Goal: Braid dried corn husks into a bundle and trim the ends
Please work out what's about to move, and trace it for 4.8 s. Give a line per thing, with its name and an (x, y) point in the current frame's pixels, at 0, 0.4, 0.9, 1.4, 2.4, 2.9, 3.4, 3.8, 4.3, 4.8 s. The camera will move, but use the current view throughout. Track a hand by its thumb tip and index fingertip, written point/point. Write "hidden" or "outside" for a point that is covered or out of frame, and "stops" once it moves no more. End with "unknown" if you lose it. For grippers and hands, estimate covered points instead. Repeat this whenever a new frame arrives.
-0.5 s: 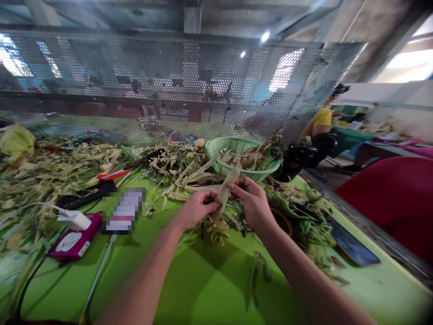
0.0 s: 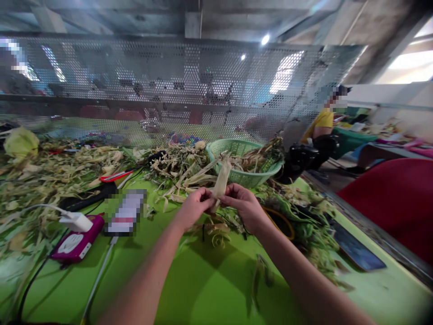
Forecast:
pale dried corn husk strip: (221, 183) (218, 182) (216, 182) (216, 181) (219, 184) (210, 186) (190, 190) (185, 174) (199, 170) (205, 180)
left hand: (219, 199)/(215, 199) (219, 202)/(218, 199) (217, 198)/(217, 198) (217, 198)/(218, 198) (214, 199)/(212, 203) (203, 195)/(204, 196) (191, 187)/(189, 191) (190, 183)/(190, 188) (201, 185)/(204, 184) (214, 190)/(217, 193)
right hand: (220, 197)/(225, 195) (218, 198)/(223, 197) (217, 198)/(221, 200) (217, 198)/(221, 201) (217, 200)/(220, 202) (211, 205)/(216, 208) (275, 177)/(280, 185) unknown

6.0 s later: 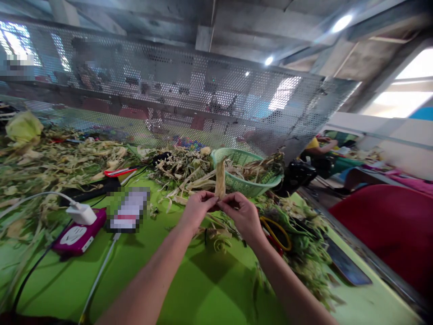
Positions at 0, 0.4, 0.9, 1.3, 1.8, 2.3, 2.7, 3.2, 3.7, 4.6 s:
right hand: (220, 203)/(223, 204) (220, 204)/(223, 200) (221, 205)/(219, 205) (223, 203)/(223, 204) (223, 202)/(225, 200) (221, 205)/(220, 200) (222, 204)/(221, 203) (222, 203)/(222, 204) (224, 202)/(225, 203) (226, 199)/(228, 196)

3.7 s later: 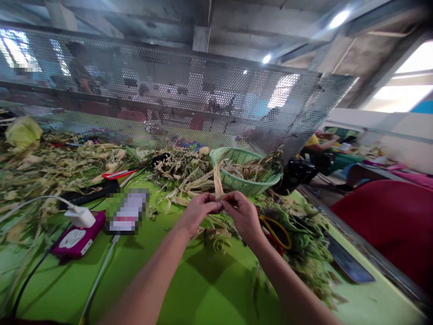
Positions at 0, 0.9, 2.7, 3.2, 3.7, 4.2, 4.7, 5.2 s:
left hand: (224, 204)/(219, 203) (223, 199)/(222, 201) (202, 187)/(203, 186) (233, 195)/(231, 199) (222, 198)/(217, 203) (222, 201)/(222, 201) stops
right hand: (222, 201)/(223, 203) (224, 199)/(226, 195) (228, 197)/(231, 203) (231, 195)/(233, 202) (226, 199)/(226, 195) (224, 201)/(224, 202) (226, 200)/(225, 199) (224, 202)/(224, 203)

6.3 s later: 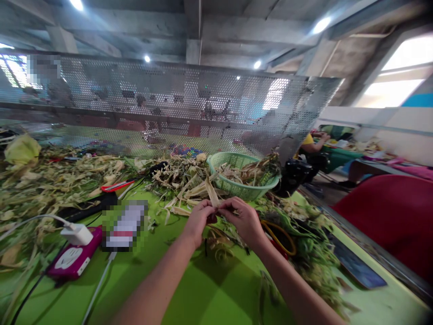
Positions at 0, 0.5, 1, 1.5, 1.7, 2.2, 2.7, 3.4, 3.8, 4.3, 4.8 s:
pale dried corn husk strip: (212, 196) (216, 196) (213, 197) (216, 197) (215, 197) (221, 200) stops
right hand: (221, 210)/(221, 210) (223, 207)/(225, 207) (221, 209)/(221, 209) (222, 208)/(222, 206) (222, 208)/(220, 207) (224, 206)/(227, 204) (223, 205)/(223, 207) (222, 206)/(224, 207) (223, 207)/(224, 208) (221, 206)/(222, 207) (226, 203)/(226, 199)

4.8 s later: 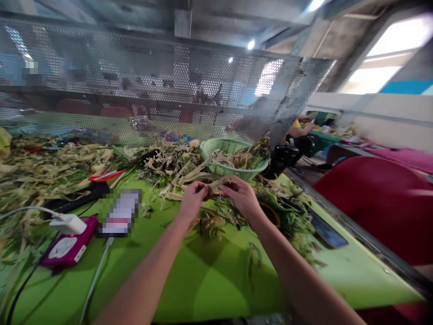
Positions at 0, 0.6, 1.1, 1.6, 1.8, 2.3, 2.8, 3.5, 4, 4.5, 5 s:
pale dried corn husk strip: (214, 185) (211, 184) (209, 182) (207, 180) (207, 178) (214, 183) (213, 185) (206, 188) (209, 185) (217, 190) (223, 191)
scissors with red and yellow handles: (269, 214) (250, 211) (264, 206) (262, 208) (253, 214) (238, 212) (237, 213) (265, 210) (275, 215) stops
right hand: (220, 185)/(219, 183) (257, 218)/(254, 208) (266, 206)/(262, 193) (259, 213)/(250, 197) (249, 220)/(244, 204) (233, 219)/(229, 203) (230, 217)/(228, 204) (269, 213)/(263, 200) (214, 188)/(211, 185) (222, 189)/(221, 189) (223, 188)/(224, 189)

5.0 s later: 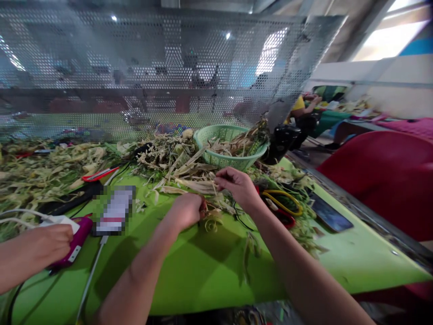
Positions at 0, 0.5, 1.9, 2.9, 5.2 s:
pale dried corn husk strip: (216, 181) (206, 181) (209, 181) (210, 183) (195, 173)
corn husk bundle with loose strands: (208, 212) (200, 194) (201, 204) (203, 208) (192, 201)
left hand: (203, 213)/(204, 213) (201, 195)/(198, 184) (213, 190)/(208, 188) (213, 188)/(209, 187) (194, 176)/(194, 180)
right hand: (215, 179)/(217, 179) (210, 182)/(213, 184) (213, 186)/(214, 191) (213, 187)/(211, 187) unknown

